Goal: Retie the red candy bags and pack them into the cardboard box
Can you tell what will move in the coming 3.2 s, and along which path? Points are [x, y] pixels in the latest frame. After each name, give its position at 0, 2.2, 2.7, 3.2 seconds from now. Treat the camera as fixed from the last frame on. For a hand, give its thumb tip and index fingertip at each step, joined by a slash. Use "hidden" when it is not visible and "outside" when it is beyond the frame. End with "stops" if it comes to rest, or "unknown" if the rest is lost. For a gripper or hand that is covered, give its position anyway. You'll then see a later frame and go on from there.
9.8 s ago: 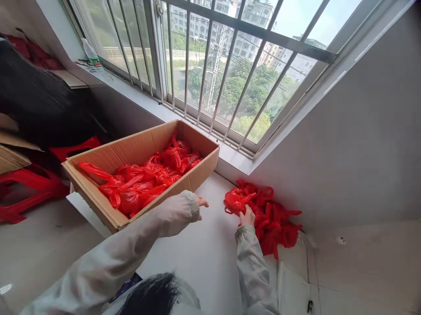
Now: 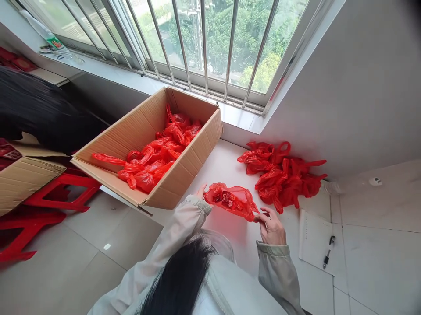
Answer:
red plastic candy bag: [232, 200] [236, 204] [237, 204] [248, 207]
right hand: [263, 219]/[254, 221] [261, 219]/[252, 211] [270, 229]/[259, 232] [283, 231]/[272, 225]

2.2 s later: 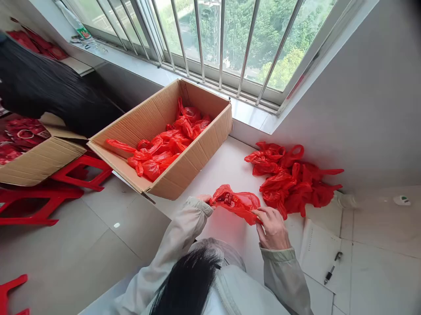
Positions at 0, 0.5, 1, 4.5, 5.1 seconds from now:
red plastic candy bag: [237, 203] [239, 203] [249, 208] [247, 209] [252, 235]
left hand: [221, 206]/[214, 214] [220, 197]/[220, 196] [230, 207]/[226, 212] unknown
right hand: [262, 222]/[253, 213] [270, 233]/[258, 234] [284, 237]/[272, 229] [249, 221]/[242, 216] [260, 217]/[255, 212]

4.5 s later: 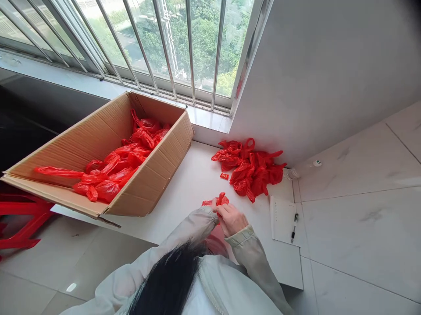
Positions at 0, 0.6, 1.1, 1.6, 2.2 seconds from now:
red plastic candy bag: [217, 205] [222, 224] [221, 217] [217, 225] [216, 213]
right hand: [220, 214]/[213, 212] [225, 206]/[222, 204] [231, 218]/[228, 217] [213, 216]/[207, 208] [234, 212]/[230, 213]

